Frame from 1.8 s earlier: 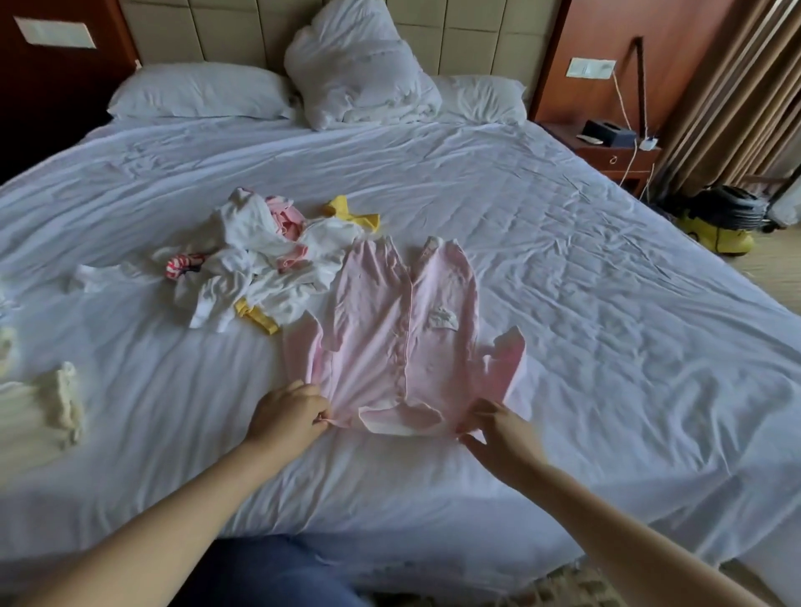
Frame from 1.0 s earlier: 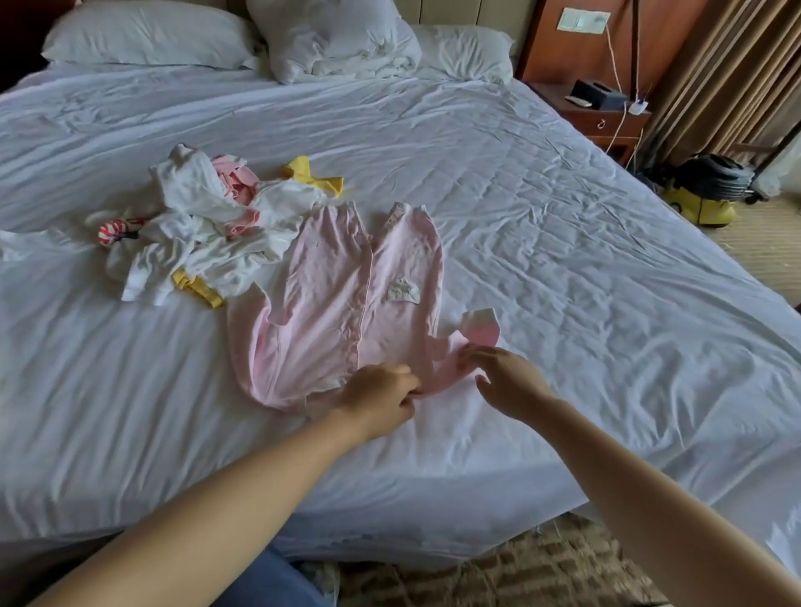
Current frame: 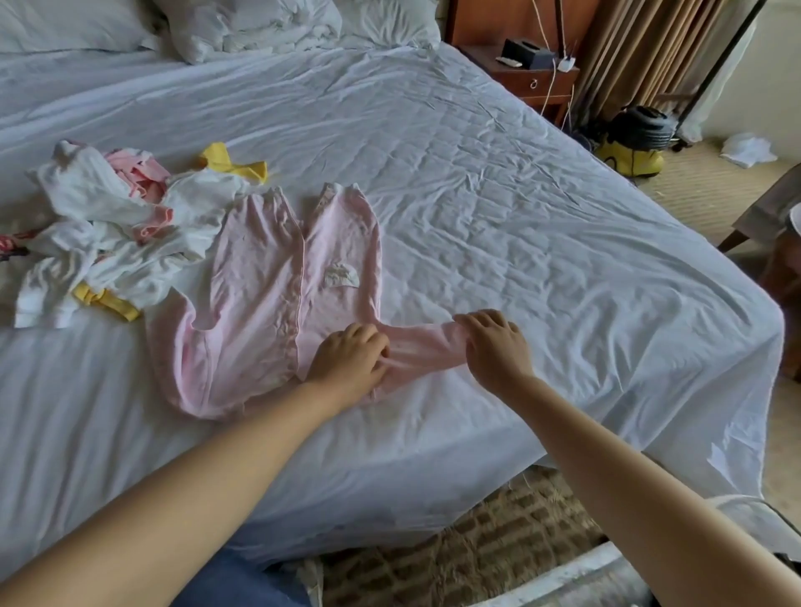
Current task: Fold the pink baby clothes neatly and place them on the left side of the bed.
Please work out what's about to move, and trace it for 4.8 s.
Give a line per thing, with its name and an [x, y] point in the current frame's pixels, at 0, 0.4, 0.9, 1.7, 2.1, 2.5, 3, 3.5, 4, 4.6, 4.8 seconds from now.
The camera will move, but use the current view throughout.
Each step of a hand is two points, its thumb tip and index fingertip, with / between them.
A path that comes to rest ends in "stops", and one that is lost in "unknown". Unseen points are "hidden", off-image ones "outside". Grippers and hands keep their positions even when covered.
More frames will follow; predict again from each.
pink baby romper: [298, 304] [299, 305] [297, 302] [296, 303] [295, 302] [295, 302] [295, 302] [299, 297] [301, 306] [280, 320] [282, 308]
left hand: [385, 361]/[381, 353] [396, 376]/[384, 343] [378, 331]/[388, 327] [256, 352]/[265, 323] [288, 383]/[297, 358] [293, 387]/[290, 339] [198, 441]/[215, 407] [192, 449]/[210, 407] [188, 448]/[208, 406] [215, 414]/[182, 349] [218, 387]/[217, 328]
right hand: [476, 340]/[456, 318] [476, 326]/[477, 331] [418, 300]/[409, 297] [337, 361]/[323, 332] [335, 373]/[331, 338] [335, 374]/[330, 337] [223, 351]/[205, 340] [155, 334]/[142, 335] [156, 328]/[157, 319] [223, 293]/[214, 282] [286, 315]/[268, 300]

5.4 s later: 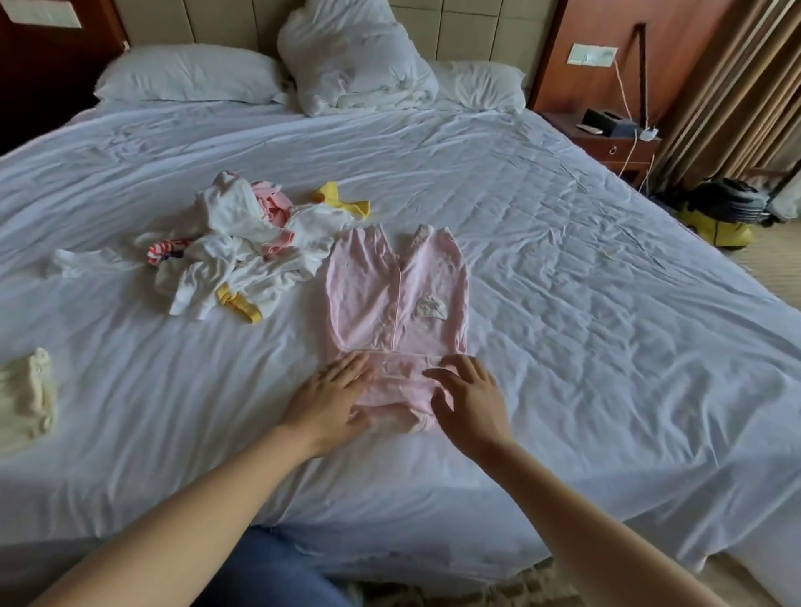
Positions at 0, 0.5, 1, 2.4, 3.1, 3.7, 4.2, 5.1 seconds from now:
pink baby romper: [398, 328] [398, 328] [392, 331] [394, 374] [399, 353] [393, 340] [397, 377] [396, 374]
left hand: [368, 407]/[375, 365] [373, 417]/[369, 360] [322, 405]/[349, 389] [339, 350]/[337, 348] [330, 278]/[334, 278] [319, 267]/[319, 261] [325, 330]/[330, 325] [406, 288]/[402, 271]
right hand: [438, 390]/[426, 373] [409, 405]/[412, 363] [440, 423]/[415, 389] [383, 334]/[372, 328] [366, 260]/[367, 240] [374, 244]/[382, 235] [398, 329]/[384, 327] [432, 280]/[425, 269]

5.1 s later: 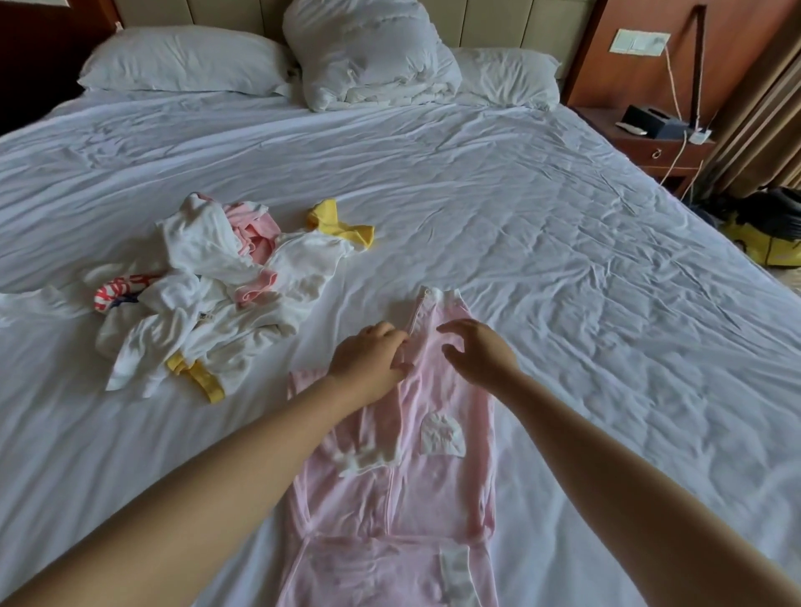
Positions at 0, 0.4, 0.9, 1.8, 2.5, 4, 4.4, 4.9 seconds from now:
pink baby romper: [394, 482] [402, 465] [404, 464] [392, 515] [392, 515] [379, 566] [388, 455] [382, 445]
left hand: [412, 362]/[408, 335] [417, 336]/[405, 313] [417, 329]/[413, 330] [418, 416]/[411, 361] [412, 443]/[410, 391] [303, 582]/[263, 603] [313, 383]/[303, 396] [332, 404]/[316, 391]
right hand: [447, 346]/[437, 328] [451, 318]/[466, 292] [481, 302]/[478, 308] [462, 415]/[441, 379] [423, 426]/[428, 386] [472, 566]/[488, 605] [454, 391]/[459, 396] [441, 397]/[444, 377]

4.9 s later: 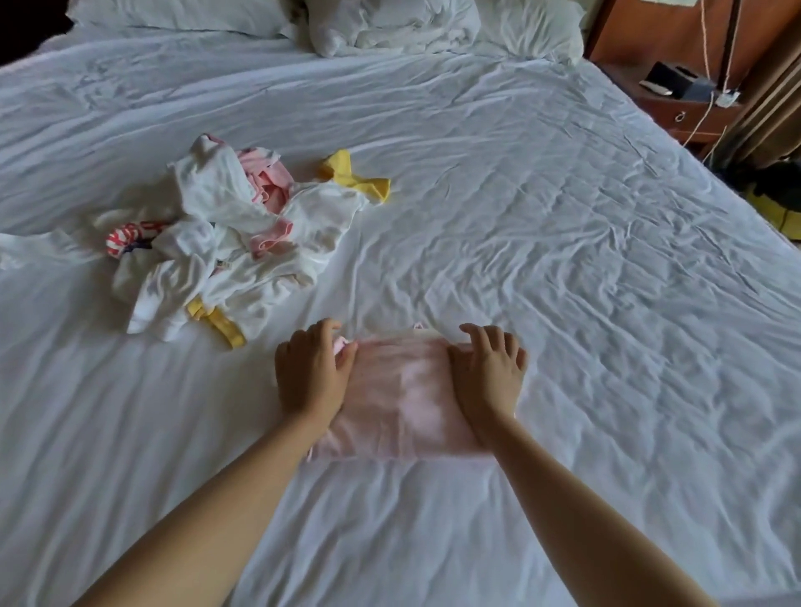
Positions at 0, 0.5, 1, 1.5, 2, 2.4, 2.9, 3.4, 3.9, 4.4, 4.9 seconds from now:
pink baby romper: [400, 395] [407, 399] [407, 399] [409, 399] [414, 399] [294, 408] outside outside outside stops
left hand: [350, 356]/[336, 342] [405, 401]/[388, 363] [386, 407]/[370, 372] [345, 404]/[339, 368] [333, 401]/[339, 360] [174, 421]/[181, 351] outside outside outside outside outside
right hand: [459, 351]/[463, 332] [433, 398]/[440, 349] [447, 399]/[446, 357] [463, 394]/[471, 374] [489, 400]/[478, 363] [388, 389]/[377, 344] outside outside outside outside outside

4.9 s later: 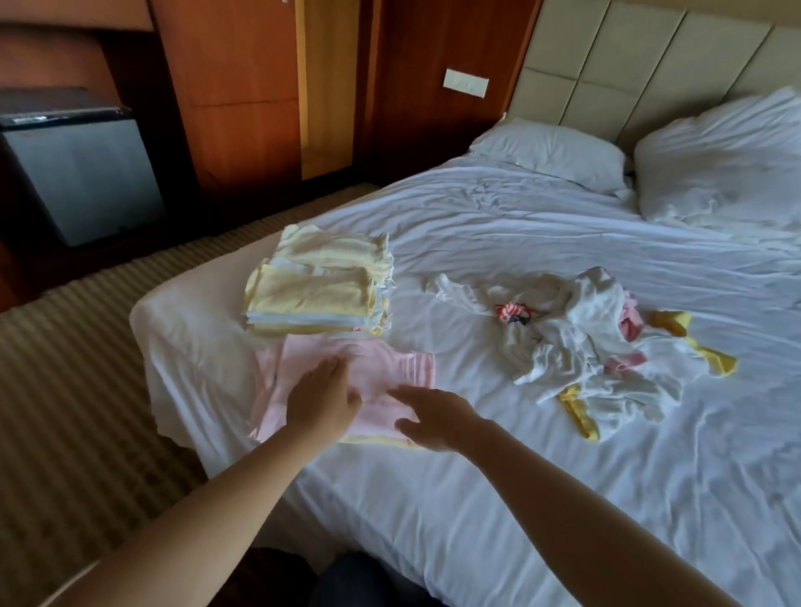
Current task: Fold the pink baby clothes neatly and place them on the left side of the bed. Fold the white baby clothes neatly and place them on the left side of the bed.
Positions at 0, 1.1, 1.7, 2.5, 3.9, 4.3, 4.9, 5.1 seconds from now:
white baby romper with red lettering: [541, 344] [545, 344] [702, 326] [702, 567] [751, 581] outside outside outside
left hand: [356, 386]/[349, 355] [532, 389]/[542, 369] [708, 349]/[720, 304] [725, 578]/[745, 605] [669, 544]/[700, 537] outside outside outside
right hand: [397, 416]/[389, 381] [559, 385]/[550, 377] outside/[775, 326] outside/[777, 594] outside outside outside outside

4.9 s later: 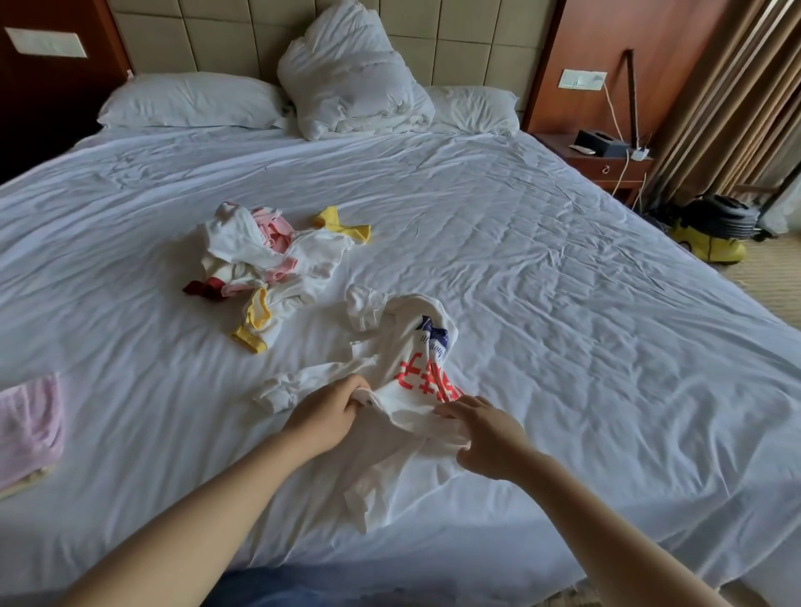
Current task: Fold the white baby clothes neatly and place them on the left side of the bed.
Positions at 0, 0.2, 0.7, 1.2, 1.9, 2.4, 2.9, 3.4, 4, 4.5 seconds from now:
white baby romper with red lettering: [403, 390] [403, 393] [380, 374] [397, 274] [448, 176] [440, 146] [449, 132] [431, 299] [427, 346] [428, 347]
left hand: [358, 400]/[370, 394] [354, 392]/[358, 395] [310, 318]/[315, 316] [296, 147]/[296, 162] outside outside [402, 85]/[387, 98] [375, 350]/[364, 347] [345, 420]/[354, 419] [495, 462]/[490, 425]
right hand: [465, 447]/[432, 407] [471, 430]/[450, 409] [474, 353]/[473, 353] [528, 202]/[522, 212] outside outside [515, 75]/[514, 80] [485, 345]/[485, 342] [474, 437]/[463, 430] [546, 408]/[517, 391]

